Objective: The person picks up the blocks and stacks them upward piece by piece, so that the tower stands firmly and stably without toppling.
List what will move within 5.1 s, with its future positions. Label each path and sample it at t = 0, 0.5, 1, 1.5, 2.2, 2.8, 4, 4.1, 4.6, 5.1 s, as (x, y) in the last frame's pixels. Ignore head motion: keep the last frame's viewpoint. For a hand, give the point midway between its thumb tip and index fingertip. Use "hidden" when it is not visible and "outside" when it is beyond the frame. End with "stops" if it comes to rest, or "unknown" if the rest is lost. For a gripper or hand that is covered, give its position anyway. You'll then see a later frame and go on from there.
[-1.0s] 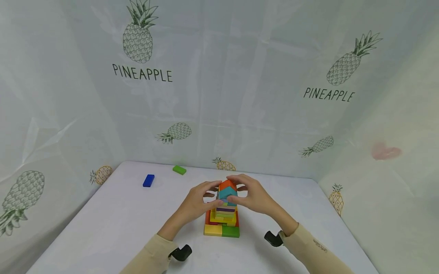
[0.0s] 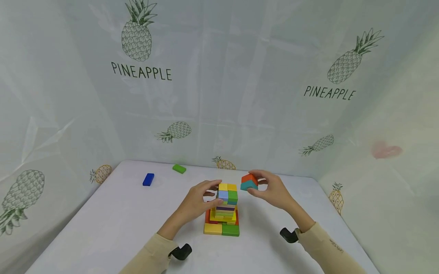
teal triangular block: (249, 186) (260, 198) (260, 203) stops
orange triangular block: (249, 178) (260, 192) (260, 196) stops
dark blue rectangular block: (148, 179) (148, 179) (148, 179) (148, 179) (148, 179) (148, 179) (227, 182) (229, 183) stops
left hand: (224, 193) (224, 193) (224, 193) (224, 193) (224, 193) (155, 172) (225, 186) (227, 186) (225, 183) (180, 169)
right hand: (250, 184) (261, 198) (261, 199) (237, 194) stops

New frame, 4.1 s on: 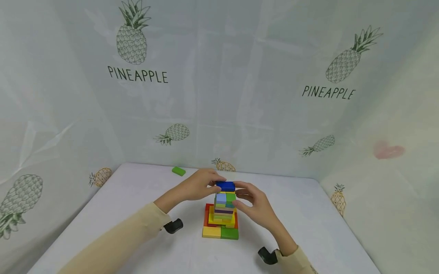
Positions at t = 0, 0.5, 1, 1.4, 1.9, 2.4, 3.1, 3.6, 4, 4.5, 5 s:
light green rectangular block: (178, 171) (178, 171) (178, 171) (181, 172) (181, 180) (217, 189) (226, 195) stops
left hand: (224, 189) (222, 185) (179, 171) (179, 175) (180, 182) (216, 192) (223, 196) stops
right hand: (234, 195) (232, 196) (232, 196) (233, 196) (232, 196) (233, 196) (232, 196) (238, 194) (263, 202) (265, 210) (263, 211)

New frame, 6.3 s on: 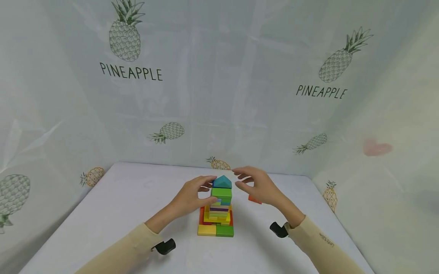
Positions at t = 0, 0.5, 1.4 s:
orange triangular block: (254, 199) (254, 199) (243, 183)
right hand: (235, 181) (260, 199) (248, 188)

